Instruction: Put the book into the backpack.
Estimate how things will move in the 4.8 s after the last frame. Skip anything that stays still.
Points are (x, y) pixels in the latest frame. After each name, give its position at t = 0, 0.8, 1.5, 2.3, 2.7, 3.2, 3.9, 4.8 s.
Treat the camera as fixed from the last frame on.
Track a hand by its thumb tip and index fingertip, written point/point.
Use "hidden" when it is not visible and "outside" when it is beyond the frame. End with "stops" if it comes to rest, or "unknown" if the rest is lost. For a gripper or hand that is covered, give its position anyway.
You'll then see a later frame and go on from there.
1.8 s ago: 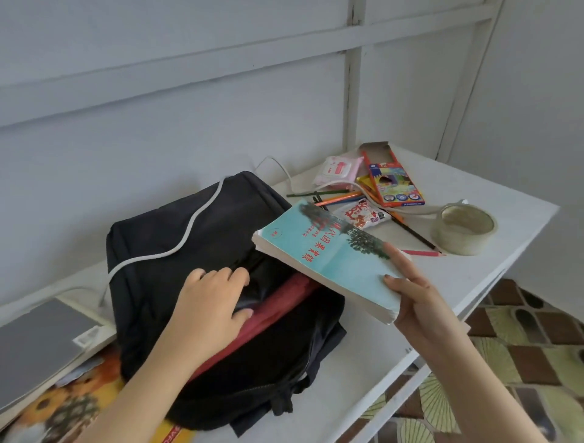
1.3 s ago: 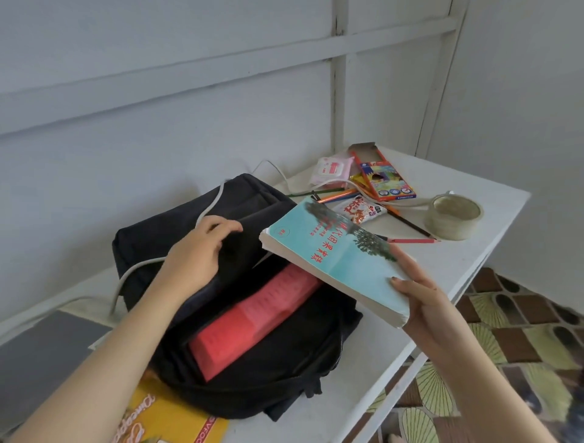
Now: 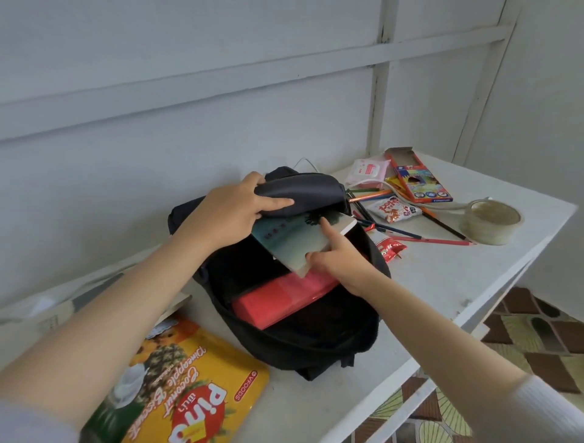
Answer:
turquoise paperback book: (299, 237) (296, 222) (296, 233) stops
white paperback book with black title: (36, 329) (36, 329) (36, 329) outside outside outside outside (314, 208)
black backpack: (287, 274) (289, 266) (296, 263) (245, 265) stops
left hand: (260, 207)/(292, 195) (261, 206)/(293, 192) (253, 242)/(272, 225) outside outside outside (32, 363)/outside (272, 269)/(278, 248)
right hand: (307, 255)/(322, 219) (282, 261)/(269, 237) (257, 314)/(248, 308) (59, 313)/(70, 266) (11, 344)/outside outside (129, 299)/(117, 243) (350, 228)/(358, 186)

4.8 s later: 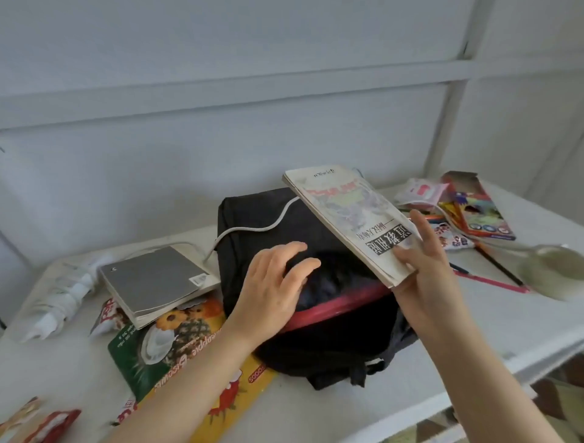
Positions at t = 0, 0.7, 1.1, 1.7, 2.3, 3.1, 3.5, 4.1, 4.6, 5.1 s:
white paperback book with black title: (354, 222) (382, 244) (390, 255) (355, 293) (323, 237) (324, 227) (325, 231) (325, 233) (331, 229) (332, 233)
black backpack: (315, 288) (313, 277) (310, 274) (304, 272) (310, 272) (315, 264) (317, 260) (316, 267) (318, 268) (320, 274)
left hand: (303, 272)/(312, 253) (286, 228)/(285, 193) (290, 255)/(300, 238) (284, 226)/(303, 197) (282, 222)/(304, 192) (279, 230)/(300, 195) (275, 237)/(306, 205) (276, 235)/(303, 202) stops
right hand: (390, 248)/(406, 207) (416, 276)/(434, 235) (425, 288)/(441, 247) (402, 301)/(392, 259) (339, 249)/(341, 239) (306, 273)/(314, 238) (298, 268)/(302, 252) (283, 274)/(289, 273) (289, 272)/(294, 251) (293, 280)/(299, 245)

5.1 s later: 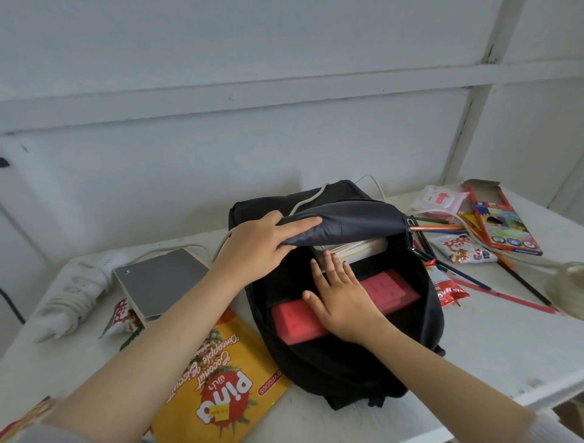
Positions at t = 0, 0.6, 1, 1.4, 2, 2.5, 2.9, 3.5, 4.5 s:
gray paperback book: (164, 283) (164, 283) (161, 285) (157, 277) (163, 267) (194, 243) (218, 257) (316, 248) (412, 267)
black backpack: (338, 290) (319, 296) (319, 296) (319, 296) (319, 296) (319, 296) (319, 296) (319, 296) (327, 292)
left hand: (290, 244)/(315, 211) (250, 264)/(249, 234) (158, 330)/(129, 300) (168, 334)/(127, 301) (128, 286)/(124, 268) (133, 259)/(103, 234) (157, 255)/(161, 233) (237, 225)/(248, 203) (324, 326)/(323, 274)
right hand: (307, 291)/(313, 254) (243, 326)/(244, 324) (168, 324)/(157, 278) (172, 311)/(106, 295) (164, 304)/(131, 260) (231, 218)/(195, 211) (274, 207)/(251, 203) (366, 269)/(361, 227) (464, 308)/(477, 260)

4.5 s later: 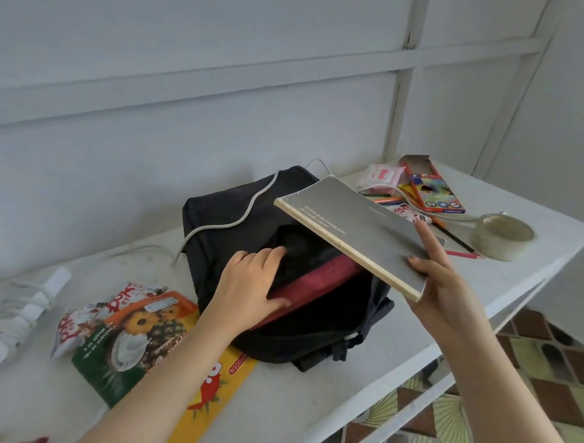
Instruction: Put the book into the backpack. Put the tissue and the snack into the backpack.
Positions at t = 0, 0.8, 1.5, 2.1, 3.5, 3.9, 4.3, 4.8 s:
gray paperback book: (358, 232) (360, 283) (319, 256) (292, 230) (296, 225) (296, 227) (307, 226) (307, 226)
black backpack: (285, 267) (278, 266) (282, 264) (290, 265) (297, 263) (297, 265) (290, 267) (277, 266)
left hand: (288, 302)/(280, 254) (258, 228)/(282, 213) (248, 210)/(278, 181) (246, 213)/(277, 178) (244, 211)/(273, 177) (244, 212)/(270, 179) (275, 227)/(279, 205) (354, 176)/(351, 164)
right hand: (402, 260)/(408, 218) (412, 289)/(398, 248) (365, 259)/(353, 224) (298, 240)/(299, 222) (283, 245)/(290, 228) (288, 238)/(290, 213) (319, 252)/(308, 250) (412, 191)/(404, 197)

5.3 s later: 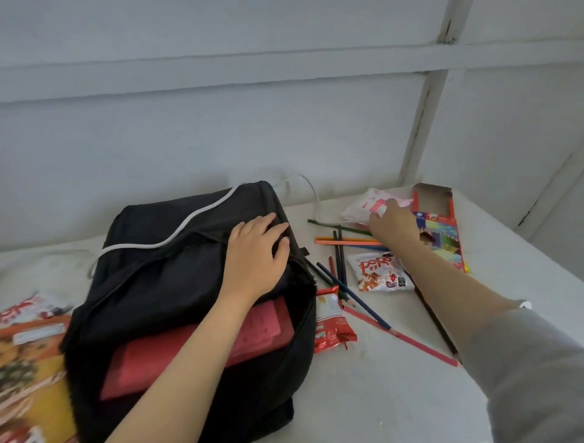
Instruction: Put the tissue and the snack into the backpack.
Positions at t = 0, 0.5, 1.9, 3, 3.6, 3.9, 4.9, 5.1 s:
pink tissue pack: (372, 206) (376, 205) (325, 189) (143, 322) (148, 301) (147, 314) (159, 277) hidden
black backpack: (192, 311) (192, 311) (206, 320) (187, 330) (181, 331) (182, 329) (158, 341) (160, 338)
left hand: (285, 237)/(285, 228) (284, 236)/(284, 228) (189, 334)/(198, 276) (149, 250)/(154, 235) (146, 257)/(152, 229) (119, 287)/(120, 257) (104, 235)/(112, 213) (102, 263)/(104, 240)
right hand: (375, 212)/(387, 202) (349, 202)/(386, 191) (338, 202)/(333, 193) (118, 361)/(150, 312) (105, 343)/(120, 292) (106, 364)/(122, 308) (118, 319)/(139, 279) (62, 401)/(92, 362)

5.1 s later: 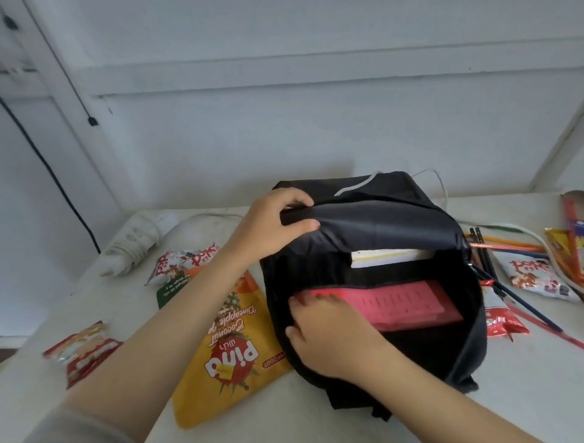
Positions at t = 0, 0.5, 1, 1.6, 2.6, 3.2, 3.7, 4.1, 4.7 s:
yellow pineapple biscuit pouch: (226, 340) (212, 336) (185, 313) (172, 284) (420, 259) (445, 283) (433, 285) (418, 299) (403, 341)
black backpack: (372, 288) (372, 289) (372, 289) (372, 289) (348, 300) (351, 290) (345, 284) (342, 282) (350, 269)
left hand: (316, 221)/(315, 202) (202, 299)/(161, 283) (189, 297)/(167, 268) (158, 265)/(145, 226) (335, 306)/(353, 304) (326, 224)/(334, 198) (322, 236)/(348, 231) (323, 272)/(350, 231) (328, 213)/(359, 191)
right hand: (287, 322)/(292, 300) (237, 356)/(234, 325) (210, 360)/(211, 304) (216, 300)/(222, 229) (442, 298)/(455, 234) (464, 324)/(477, 261) (454, 324)/(471, 269) (444, 332)/(457, 272) (429, 343)/(422, 289)

